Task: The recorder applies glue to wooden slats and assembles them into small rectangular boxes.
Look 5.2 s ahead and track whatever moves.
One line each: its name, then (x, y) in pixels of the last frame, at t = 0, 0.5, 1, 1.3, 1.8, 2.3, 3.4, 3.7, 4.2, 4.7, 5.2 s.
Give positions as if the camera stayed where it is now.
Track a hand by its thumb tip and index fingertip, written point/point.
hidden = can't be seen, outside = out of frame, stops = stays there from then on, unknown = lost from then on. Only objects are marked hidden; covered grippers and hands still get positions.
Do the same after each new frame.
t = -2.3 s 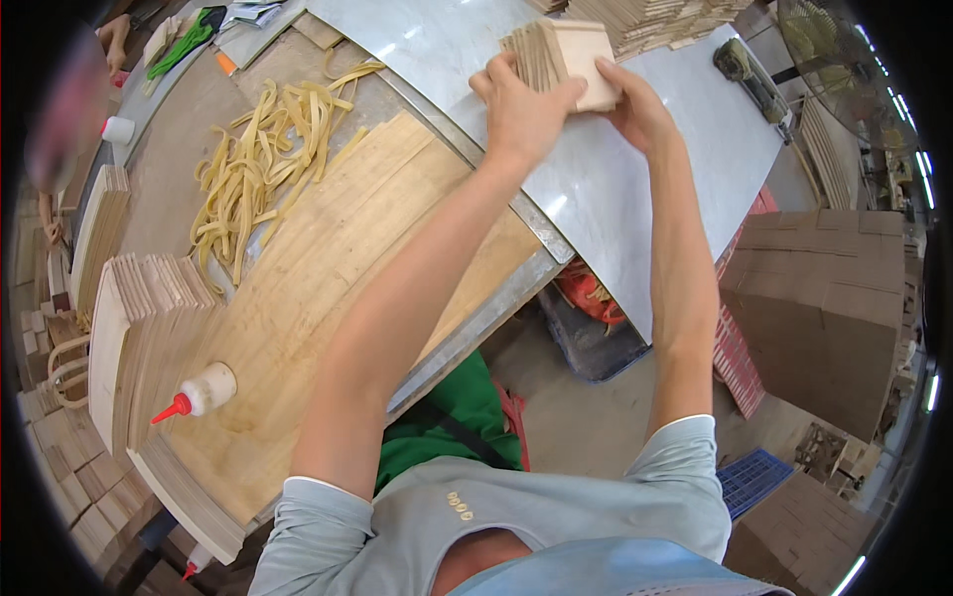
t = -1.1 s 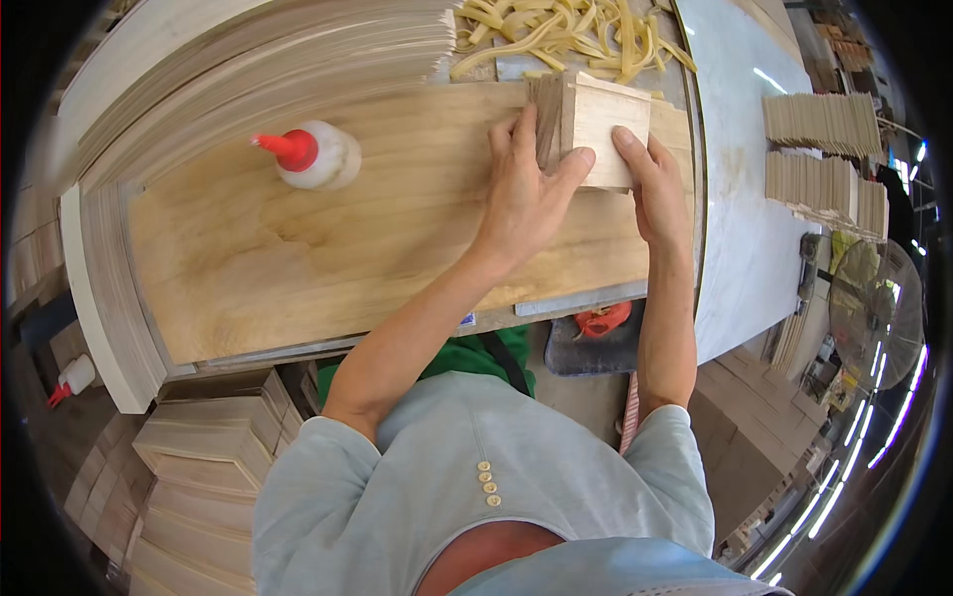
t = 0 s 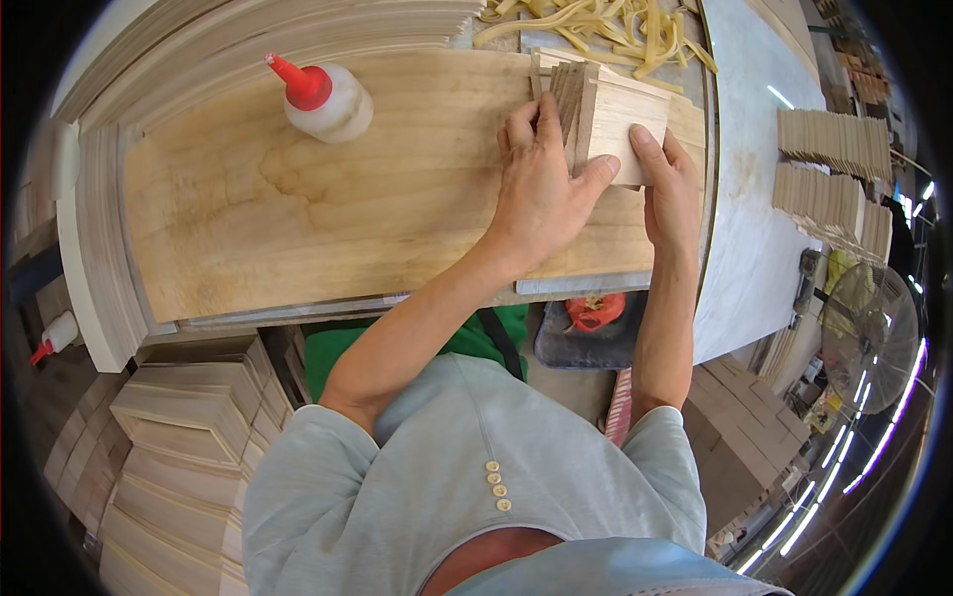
stack of short wooden slats: (610, 125) (608, 146) (616, 163) (613, 176) (622, 191) (619, 217) (604, 231) (600, 235) (599, 244) (603, 253) (707, 151)
left hand: (610, 167)/(540, 102) (604, 198)/(547, 126) (604, 217)/(553, 139) (597, 223)/(553, 150) (602, 234)/(565, 157) (596, 258)/(560, 181) (582, 277)/(553, 200) (578, 281)/(553, 203) (578, 296)/(550, 218) (580, 307)/(554, 227) (695, 200)/(671, 124)
right hand: (638, 128)/(624, 120) (632, 144)/(632, 124) (638, 161)/(638, 135) (631, 173)/(636, 145) (636, 191)/(646, 158) (629, 214)/(642, 178) (616, 228)/(638, 195) (612, 232)/(636, 200) (610, 243)/(636, 211) (613, 253)/(642, 220) (709, 152)/(715, 139)

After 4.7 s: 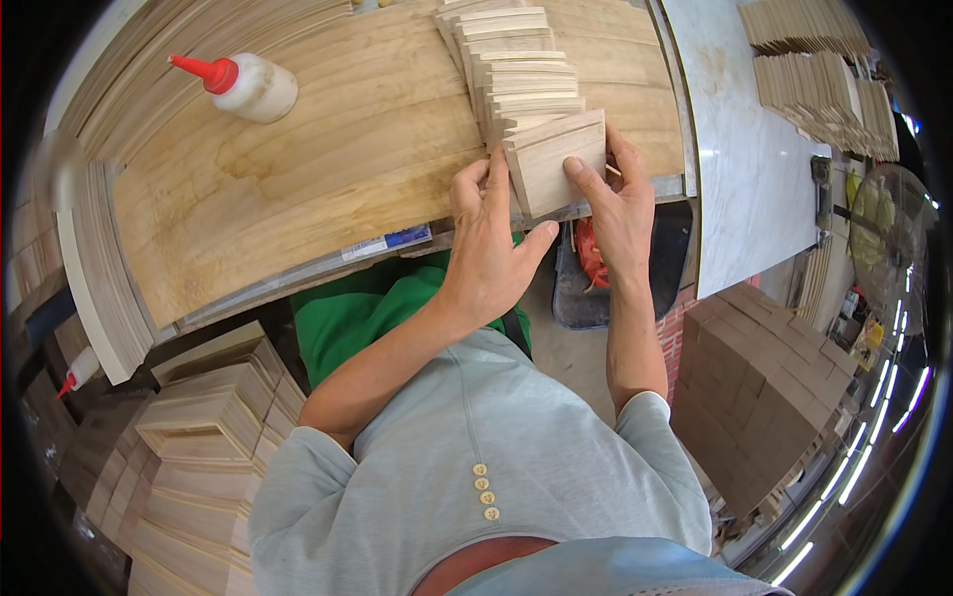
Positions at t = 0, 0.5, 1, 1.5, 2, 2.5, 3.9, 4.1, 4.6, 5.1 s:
stack of short wooden slats: (555, 161) (648, 34) (619, 9) (623, 18) (625, 28) (628, 36) (637, 60) stops
tall stack of short wooden slats: (807, 86) (807, 86) (807, 86) (807, 86) (807, 86) (807, 86) (802, 79) (809, 81) (814, 91) (833, 162)
left hand: (549, 229)/(496, 147) (654, 90)/(602, 22) (653, 64)/(587, 13) (654, 78)/(597, 23) (672, 74)/(595, 28) (645, 67)/(588, 21) (836, 62)/(791, 30) (841, 70)/(820, 65) (849, 97)/(823, 71) (827, 188)/(873, 179)
right hand: (572, 162)/(603, 126) (656, 42)/(665, 33) (630, 28)/(639, 25) (629, 40)/(650, 36) (628, 55)/(651, 49) (607, 50)/(629, 39) (848, 103)/(828, 97) (849, 108)/(830, 98) (845, 122)/(827, 110) (816, 202)/(817, 168)

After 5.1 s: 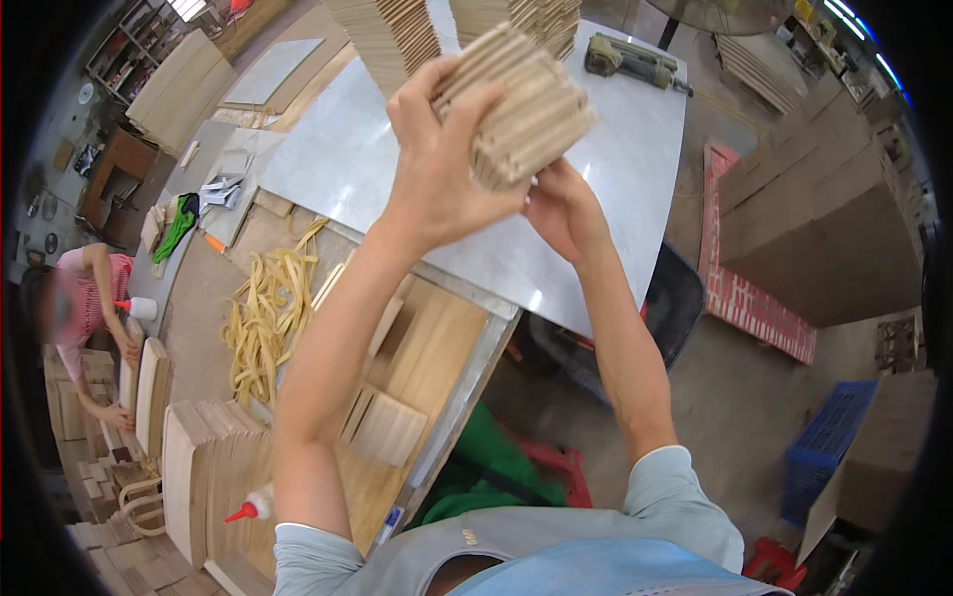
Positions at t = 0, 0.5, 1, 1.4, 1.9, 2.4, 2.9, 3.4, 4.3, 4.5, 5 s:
tall stack of short wooden slats: (517, 107) (478, 387) (450, 386) (433, 369) (428, 328) (436, 320) (438, 317) (437, 336) (452, 327) (492, 302) (559, 262)
small bundle of wooden slats: hidden hidden hidden hidden hidden hidden hidden (386, 299) (398, 232) (397, 192) (453, 199)
left hand: (511, 173)/(490, 87) (459, 448)/(489, 452) (444, 452)/(466, 456) (406, 434)/(380, 376) (374, 321)/(387, 286) (375, 299)/(393, 291) (393, 307)/(383, 274) (420, 355)/(384, 278) (423, 281)/(379, 219) (420, 229)/(378, 180) (461, 236)/(433, 177)
right hand: (553, 165)/(530, 129) (520, 315)/(450, 329) (494, 344)/(442, 354) (468, 334)/(429, 341) (481, 287)/(440, 305) (486, 287)/(446, 303) (475, 305)/(450, 290) (452, 314)/(449, 284) (505, 312)/(471, 301) (552, 295)/(515, 282) (621, 263)/(580, 248)

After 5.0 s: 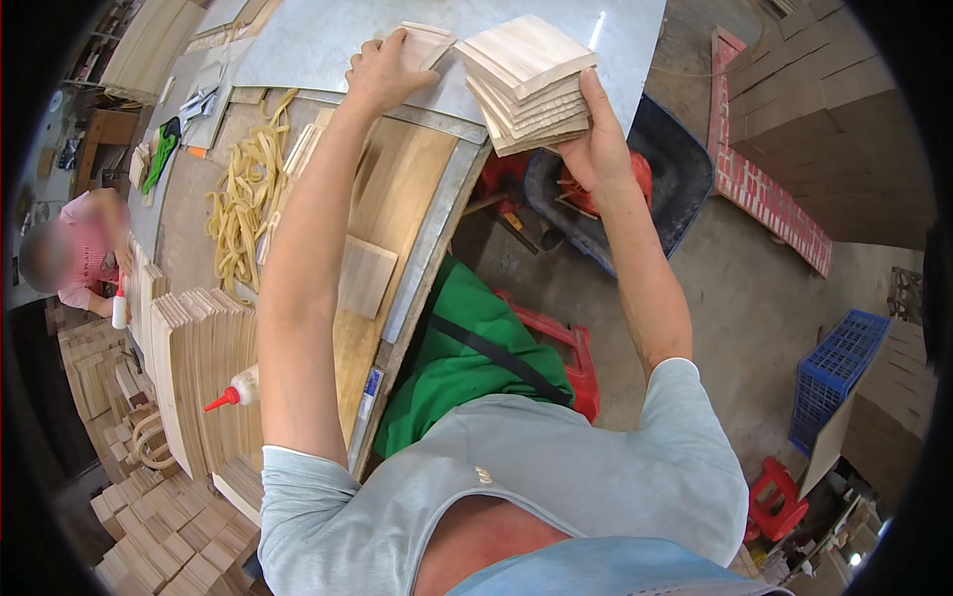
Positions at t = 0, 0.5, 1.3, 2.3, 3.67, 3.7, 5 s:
tall stack of short wooden slats: (529, 83) (533, 85) (489, 111) (492, 122) (635, 174) (634, 175) (491, 201)
small bundle of wooden slats: (421, 49) (410, 67) hidden hidden (403, 71) stops
small bundle of wooden slats: hidden hidden hidden (469, 52) (508, 102) (506, 103) (402, 64)
left hand: (430, 79)/(398, 31) (432, 68)/(390, 21) (484, 111)/(461, 42) (467, 86)/(448, 28) (488, 111)/(510, 61) (488, 113)/(507, 63) (456, 215)/(450, 131)
right hand: (592, 72)/(551, 68) (596, 75)/(557, 73) (517, 93)/(496, 89) (532, 115)/(508, 101) (678, 197)/(656, 161) (677, 196)/(654, 160) (532, 213)/(503, 134)

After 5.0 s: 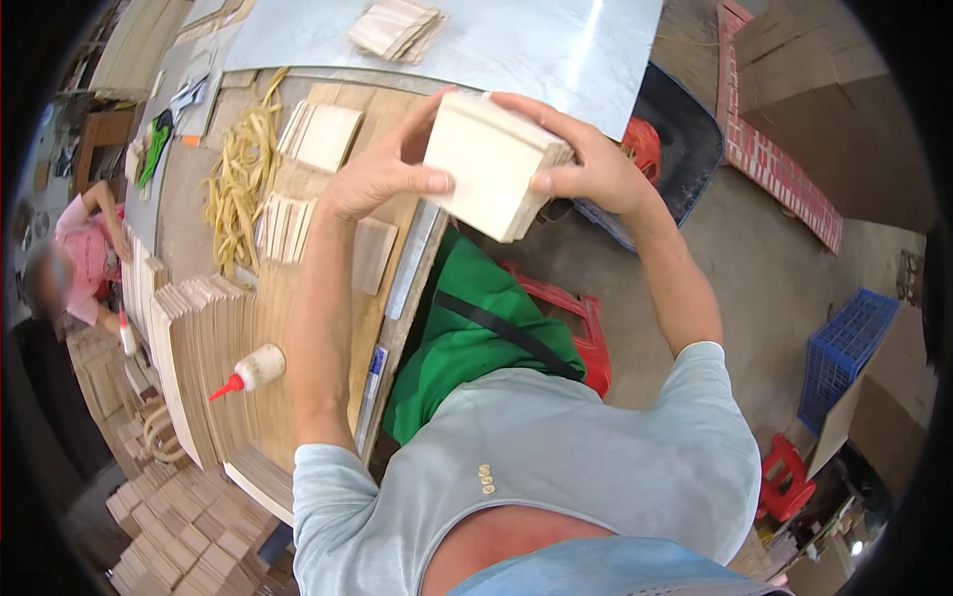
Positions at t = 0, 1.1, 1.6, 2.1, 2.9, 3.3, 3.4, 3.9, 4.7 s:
tall stack of short wooden slats: (494, 165) (429, 188) (428, 184) (435, 168) (433, 167) (437, 161) (441, 163) (453, 152) (567, 78)
left hand: (456, 181)/(448, 95) (452, 242)/(348, 173) (380, 229)/(355, 181) (371, 220)/(366, 168) (392, 203)/(377, 150) (394, 201)/(385, 151) (408, 202)/(399, 157) (423, 188)/(420, 155) (529, 86)/(521, 58)
right hand: (538, 177)/(504, 95) (470, 145)/(443, 146) (479, 147)/(450, 142) (507, 135)/(463, 134) (503, 135)/(466, 133) (506, 138)/(476, 135) (506, 141)/(478, 134) (524, 132)/(495, 126) (655, 99)/(625, 82)

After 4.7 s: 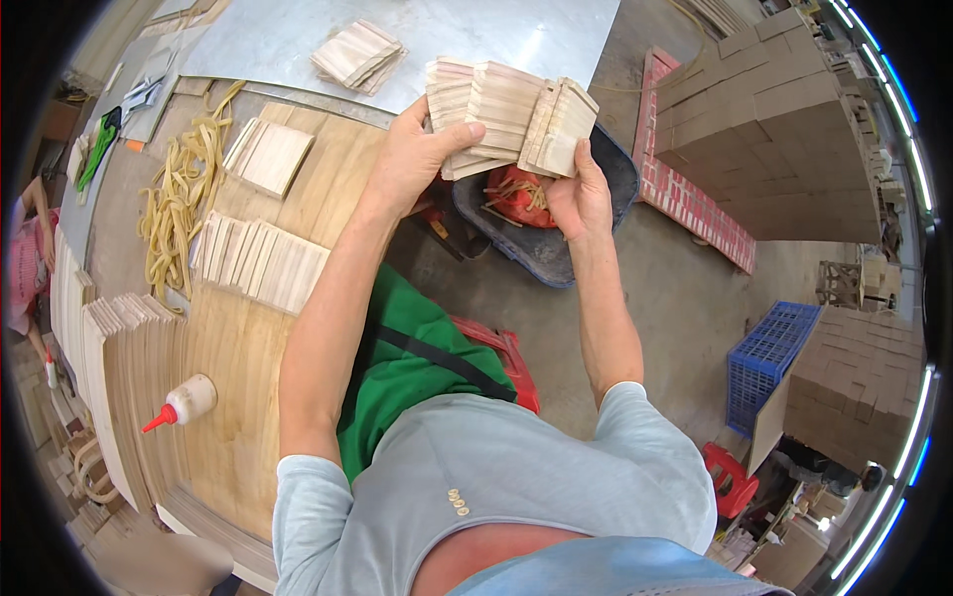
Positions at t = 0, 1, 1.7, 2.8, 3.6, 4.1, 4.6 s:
tall stack of short wooden slats: (511, 119) (522, 98) (530, 83) (506, 105) (305, 140) (325, 152) (320, 158)
bundle of wooden slats: hidden hidden (486, 85) (326, 68) (350, 372) (357, 371) hidden
left hand: (481, 124)/(473, 98) (480, 85)/(481, 79) (473, 122)/(491, 45) (347, 114)/(300, 42) (385, 430)/(325, 344) (390, 431)/(335, 344) unknown
right hand: (586, 141)/(559, 125) (580, 107)/(564, 97) (572, 82)/(558, 83) (533, 101)/(520, 92) (308, 122)/(313, 111) (330, 126)/(338, 111) (326, 191)/(327, 119)

